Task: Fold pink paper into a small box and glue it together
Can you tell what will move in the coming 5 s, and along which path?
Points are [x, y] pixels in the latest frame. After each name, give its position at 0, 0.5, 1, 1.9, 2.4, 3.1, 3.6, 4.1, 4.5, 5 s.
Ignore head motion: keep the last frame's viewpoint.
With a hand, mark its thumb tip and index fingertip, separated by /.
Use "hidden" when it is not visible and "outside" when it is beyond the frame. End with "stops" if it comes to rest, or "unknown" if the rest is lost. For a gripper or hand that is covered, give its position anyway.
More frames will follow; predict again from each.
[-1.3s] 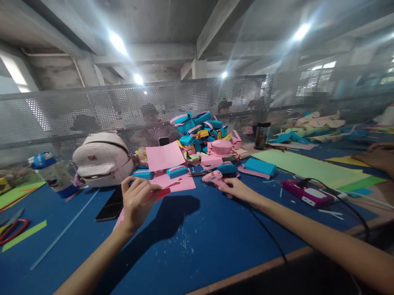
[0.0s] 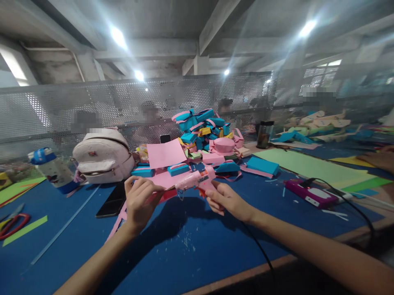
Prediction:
pink hot glue gun: [199, 180] [200, 179] [200, 179] [200, 179] [200, 179] [200, 179] [201, 179] [201, 179] [203, 177] [206, 175]
right hand: [205, 190]/[210, 196] [206, 188]/[206, 194] [205, 189]/[207, 194] [205, 188]/[206, 193] [205, 188]/[205, 193] [204, 187]/[205, 193] [205, 187]/[207, 193] [205, 187]/[207, 193] [208, 185]/[213, 194] [212, 184]/[215, 193]

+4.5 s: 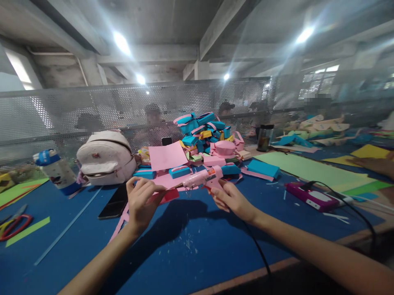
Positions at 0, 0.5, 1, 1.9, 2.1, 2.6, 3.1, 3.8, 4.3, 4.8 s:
pink paper box: [170, 194] [170, 193] [170, 192] [169, 193] [169, 193] [170, 192] [170, 192] [169, 193] [165, 187] [164, 187]
pink hot glue gun: [206, 179] [209, 177] [213, 176] [217, 176] [217, 176] [218, 176] [217, 176] [215, 179] [223, 166] [220, 177]
left hand: [166, 187]/[165, 191] [166, 187]/[164, 191] [166, 186]/[163, 190] [165, 186]/[163, 190] [165, 186]/[163, 190] [165, 186]/[164, 191] [165, 186]/[163, 190] [165, 186]/[163, 190] [155, 180]/[154, 181] [154, 178]/[152, 179]
right hand: [211, 187]/[215, 196] [214, 186]/[217, 194] [218, 184]/[219, 192] [222, 184]/[222, 193] [222, 185]/[223, 193] [222, 184]/[223, 192] [221, 184]/[224, 194] [220, 187]/[220, 194] [224, 172]/[229, 185] [221, 183]/[221, 185]

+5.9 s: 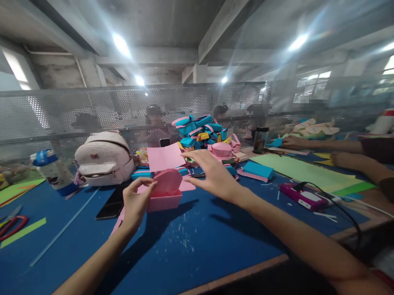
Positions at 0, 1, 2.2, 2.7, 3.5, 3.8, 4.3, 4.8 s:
left hand: [156, 182]/[153, 183] [158, 186]/[157, 187] [162, 188]/[162, 189] stops
right hand: [185, 179]/[180, 157] [167, 180]/[166, 179] [170, 184]/[168, 184] [169, 185]/[167, 184] [169, 185]/[167, 184] [169, 183]/[169, 182] [171, 181]/[171, 181] [171, 180]/[172, 179]

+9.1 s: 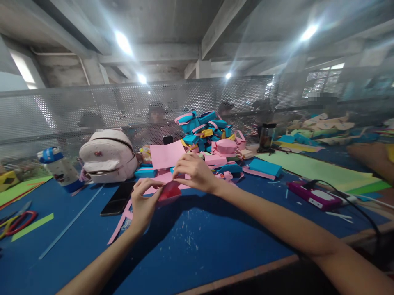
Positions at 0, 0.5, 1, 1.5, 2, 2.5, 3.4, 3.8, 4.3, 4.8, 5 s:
left hand: [164, 185]/[164, 187] [163, 184]/[163, 186] [161, 183]/[161, 184] [164, 185]/[163, 187] [166, 186]/[165, 189] [166, 185]/[166, 187] [165, 185]/[165, 186] [166, 185]/[167, 186] [162, 181]/[160, 181] stops
right hand: [173, 179]/[174, 178] [174, 178]/[175, 177] [175, 175]/[176, 175] [172, 180]/[172, 179] [171, 184]/[171, 182] [171, 182]/[172, 181] [171, 182]/[171, 181] [171, 181]/[173, 179] [174, 175]/[171, 162] [177, 173]/[178, 173] [178, 171]/[179, 172]

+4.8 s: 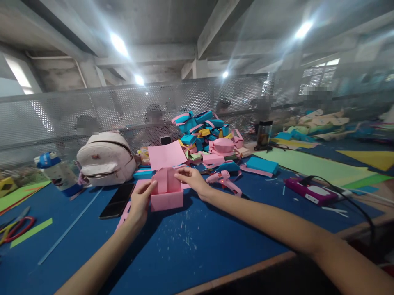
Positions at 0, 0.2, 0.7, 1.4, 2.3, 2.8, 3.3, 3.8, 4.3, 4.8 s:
right hand: [175, 174]/[175, 174] [175, 172]/[176, 173] [171, 179]/[170, 178] stops

